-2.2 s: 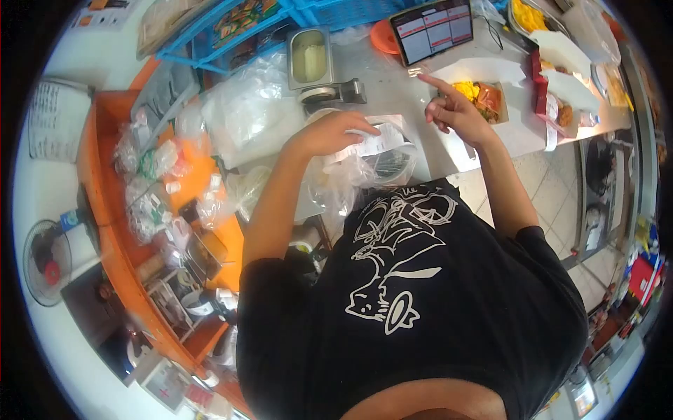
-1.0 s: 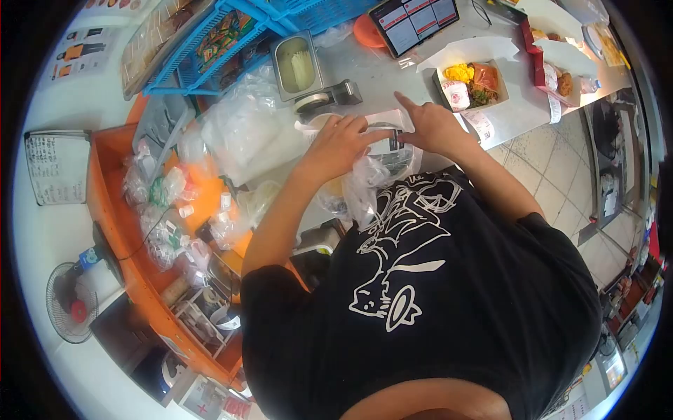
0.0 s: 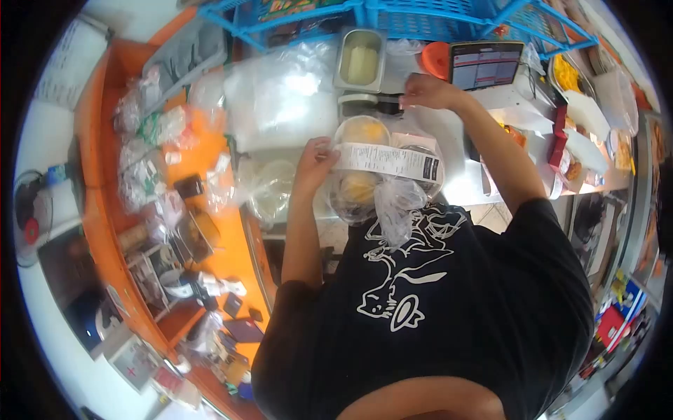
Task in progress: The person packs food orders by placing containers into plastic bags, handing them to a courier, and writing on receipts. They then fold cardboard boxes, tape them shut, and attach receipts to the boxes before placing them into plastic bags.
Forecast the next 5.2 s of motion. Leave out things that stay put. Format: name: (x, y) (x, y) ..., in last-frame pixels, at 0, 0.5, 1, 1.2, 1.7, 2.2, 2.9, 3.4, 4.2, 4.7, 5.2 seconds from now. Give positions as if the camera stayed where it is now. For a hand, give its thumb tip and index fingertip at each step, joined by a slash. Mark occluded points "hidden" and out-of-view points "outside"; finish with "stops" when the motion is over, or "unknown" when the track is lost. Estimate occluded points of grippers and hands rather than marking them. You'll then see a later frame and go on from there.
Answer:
large clear plastic bag of food tubs: (384, 176) (384, 176) (384, 176) (384, 176) (384, 176) (384, 176) (381, 176) (391, 191) (374, 207) (366, 179) (387, 183)
small knotted clear plastic bag of food: (265, 189) (265, 189) (265, 189) (265, 189) (265, 189) (265, 189) (265, 189) (265, 189) (265, 189) (261, 188) (207, 243)
long white order receipt: (387, 162) (393, 156) (393, 156) (393, 156) (393, 156) (384, 156) (388, 181) (388, 181) (373, 193) (342, 170) (373, 159)
strip of clear tape: hidden (411, 98) (433, 101) (432, 95) (439, 101) hidden hidden hidden hidden hidden hidden
left hand: (339, 154)/(331, 144) (322, 142)/(319, 134) (410, 106)/(412, 103) (410, 106)/(414, 102) (425, 100)/(425, 95) (341, 180)/(337, 186) (339, 187)/(320, 189) (374, 206)/(368, 199) (236, 214)/(220, 203) (236, 185)/(237, 173) (185, 245)/(184, 231)
right hand: (403, 104)/(409, 103) (417, 91)/(423, 94) (445, 109)/(453, 102) (440, 114)/(444, 108) (446, 109)/(450, 104) (354, 137)/(347, 124) (370, 126)/(372, 115) (415, 167)/(408, 172) (414, 193)/(402, 207) (420, 200)/(407, 196) (384, 157)/(376, 140)

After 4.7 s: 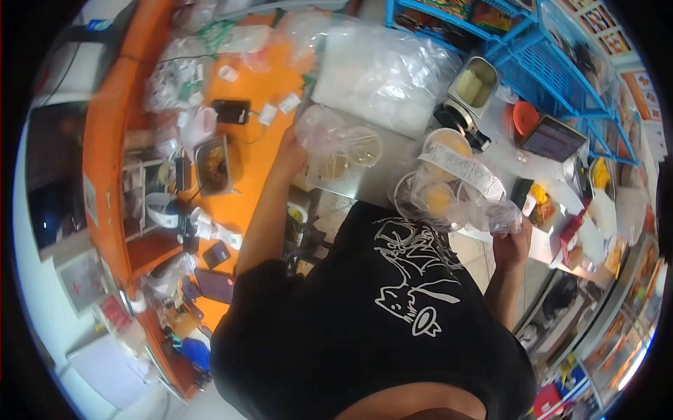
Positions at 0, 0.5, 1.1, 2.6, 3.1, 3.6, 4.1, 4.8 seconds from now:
large clear plastic bag of food tubs: (452, 187) (466, 196) (394, 141) (47, 196) (59, 178) (64, 170) (71, 162) (71, 162)
small knotted clear plastic bag of food: (342, 147) (283, 173) (149, 318) (72, 255) (69, 227) (74, 218) stops
long white order receipt: (463, 171) (482, 175) hidden (45, 201) (52, 192) (51, 190) hidden hidden
left hand: (318, 131)/(322, 120) (246, 167)/(249, 149) (129, 344)/(126, 324) (51, 273)/(52, 266) (44, 230)/(45, 221) (49, 221)/(51, 209) (70, 226)/(69, 224) (86, 230)/(73, 238)
right hand: (518, 224)/(504, 217) (499, 179)/(491, 161) (288, 125)/(293, 118) unknown

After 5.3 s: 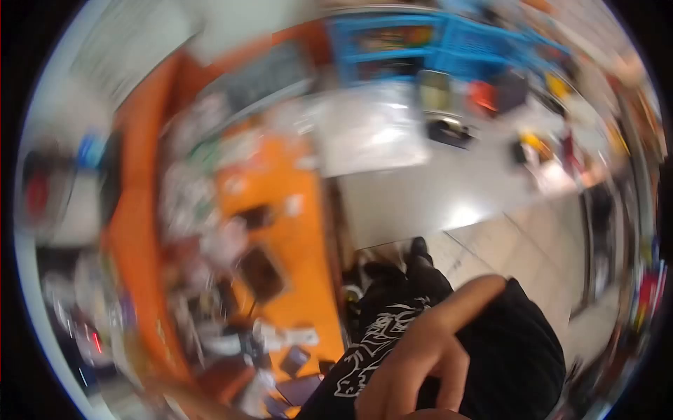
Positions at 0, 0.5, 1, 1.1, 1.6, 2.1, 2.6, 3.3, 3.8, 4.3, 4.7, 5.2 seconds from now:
red cardboard meal box: (538, 155) (538, 155) (538, 155) (538, 155) (538, 155) (538, 155) (538, 155) (538, 155) (513, 156) (496, 162) stops
white receipt with QR code: hidden (540, 179) (540, 179) (540, 179) (540, 179) (540, 179) (540, 179) (542, 179) (519, 193) (504, 198) stops
left hand: (143, 318)/(130, 328) (483, 160)/(471, 143) (493, 99)/(485, 87) (492, 93)/(486, 86) (495, 90)/(489, 87) (490, 99)/(484, 91) (497, 111)/(485, 91) (542, 182)/(535, 177) (517, 199)/(509, 190) (375, 223)/(360, 220) (292, 291)/(289, 301) (275, 285)/(269, 299)
right hand: (461, 417)/outside (632, 242)/(620, 256) (651, 207)/(648, 207) (652, 207)/(649, 204) (650, 208)/(643, 210) (650, 206)/(643, 210) (652, 200)/(643, 204) (562, 144)/(556, 148) (524, 143)/(520, 145) (540, 178)/(538, 172) (540, 211)/(538, 206) (508, 231)/(503, 228)

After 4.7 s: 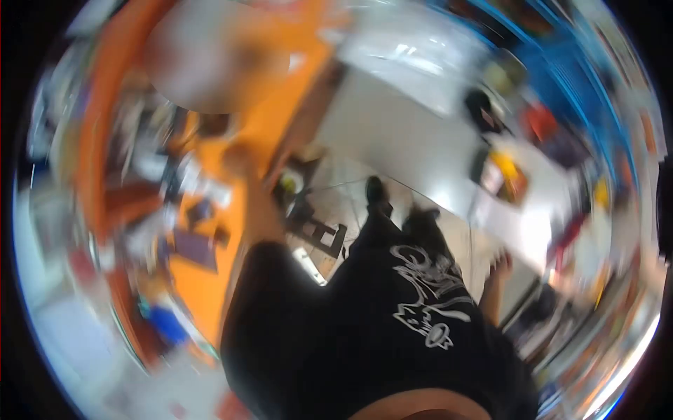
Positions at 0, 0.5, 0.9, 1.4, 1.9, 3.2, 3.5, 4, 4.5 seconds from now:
slim pen: hidden hidden hidden hidden (190, 134) (496, 219) (493, 223) (490, 227) (525, 225)
left hand: (239, 147)/(231, 154) (225, 131)/(211, 142) (233, 144)/(222, 142) (200, 129)/(188, 121) (205, 130)/(197, 130) (473, 208)/(483, 194) (471, 208)/(482, 193) (471, 208)/(483, 194) (427, 193)/(426, 176)
right hand: (501, 256)/(503, 250) (462, 243)/(461, 236) (472, 263)/(470, 259) (471, 258)/(468, 256) (483, 248)/(481, 245) (488, 205)/(491, 206) (484, 210)/(487, 211) (482, 213)/(486, 215) (521, 218)/(531, 219)

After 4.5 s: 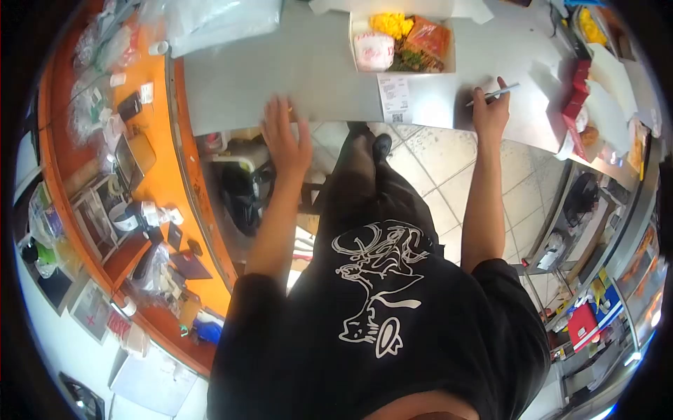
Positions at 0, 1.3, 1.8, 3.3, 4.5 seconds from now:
red cardboard meal box: (403, 42) (409, 45) (419, 43) (425, 40) (284, 53)
slim pen: (492, 94) (510, 58) stops
left hand: (305, 120)/(289, 103) (351, 25)/(348, 33) (390, 63)/(372, 6) (394, 77)/(419, 47) (297, 88)/(293, 71)
right hand: (477, 87)/(497, 83) (462, 30)/(458, 46) (496, 19)/outside (448, 75)/(440, 48) outside

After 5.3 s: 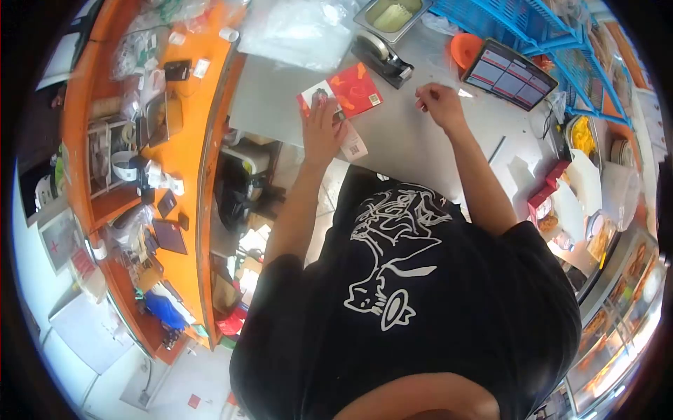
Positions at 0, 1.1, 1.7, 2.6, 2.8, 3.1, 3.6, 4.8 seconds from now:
red cardboard meal box: (340, 96) (346, 99) (347, 97) (311, 85) (301, 84) (301, 84) (332, 100) (353, 126)
white receipt with QR code: (352, 144) hidden (356, 147) (361, 96) (341, 98) (349, 111) (348, 109) (334, 155)
strip of clear tape: (414, 88) (398, 126) hidden hidden hidden hidden hidden hidden
strip of clear tape: hidden hidden hidden hidden hidden hidden (417, 75) (426, 105)
left hand: (347, 126)/(335, 102) (379, 106)/(377, 102) (344, 124)/(339, 99) (324, 111)/(315, 89) (336, 115)/(337, 101) (338, 132)/(337, 114) (353, 131)/(339, 104) (416, 86)/(416, 85)
right hand: (416, 92)/(416, 99) (413, 138)/(410, 143) (360, 131)/(359, 136) (369, 104)/(371, 94) (353, 107)/(358, 96) (410, 60)/(413, 60) (415, 72)/(424, 76) (432, 113)/(433, 121)

